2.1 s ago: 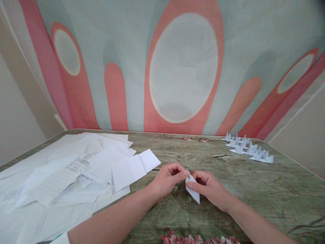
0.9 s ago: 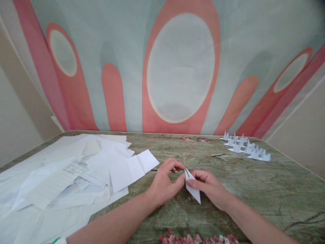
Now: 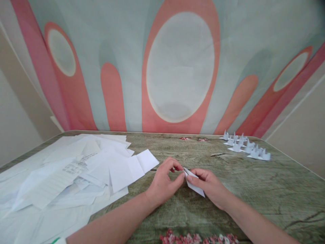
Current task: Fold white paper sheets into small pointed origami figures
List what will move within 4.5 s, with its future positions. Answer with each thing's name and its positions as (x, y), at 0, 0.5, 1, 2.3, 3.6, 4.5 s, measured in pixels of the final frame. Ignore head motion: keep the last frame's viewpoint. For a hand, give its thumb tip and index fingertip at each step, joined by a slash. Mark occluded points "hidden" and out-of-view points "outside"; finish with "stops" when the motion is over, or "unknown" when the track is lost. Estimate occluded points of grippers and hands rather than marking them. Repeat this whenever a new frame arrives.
left hand: (182, 174)/(182, 173) (182, 174)/(184, 175) (182, 174)/(183, 177) (183, 175)/(184, 176) (185, 173)/(180, 169) (183, 169)/(179, 166)

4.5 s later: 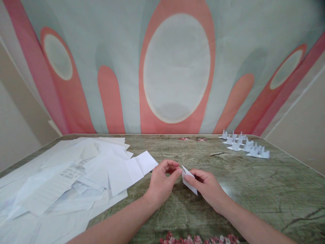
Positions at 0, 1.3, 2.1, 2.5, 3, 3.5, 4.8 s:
left hand: (182, 171)/(178, 167) (186, 176)/(184, 176) (188, 196)/(190, 189) (187, 190)/(187, 187) (187, 189)/(187, 187) (187, 188)/(189, 186) (189, 195)/(191, 185)
right hand: (186, 177)/(186, 183) (189, 172)/(187, 176) (190, 177)/(188, 179) (190, 177)/(187, 181) (195, 188)/(191, 189) (195, 183)/(190, 187) (193, 177)/(194, 184)

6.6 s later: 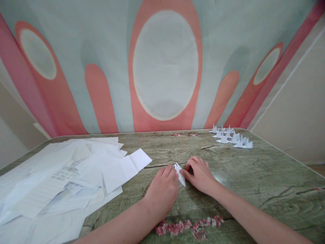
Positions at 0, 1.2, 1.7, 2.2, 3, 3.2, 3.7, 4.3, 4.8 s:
right hand: (182, 170)/(188, 172) (183, 171)/(184, 165) (179, 174)/(182, 172) (180, 171)/(181, 171) (185, 176)/(181, 178) (184, 176)/(182, 178) (183, 179)/(181, 181) (182, 178)/(182, 182) (181, 175)/(182, 179)

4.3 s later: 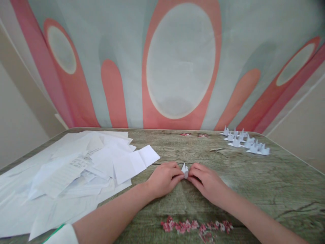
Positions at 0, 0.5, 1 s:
left hand: (183, 177)/(184, 181) (182, 172)/(179, 174) (182, 172)/(179, 173)

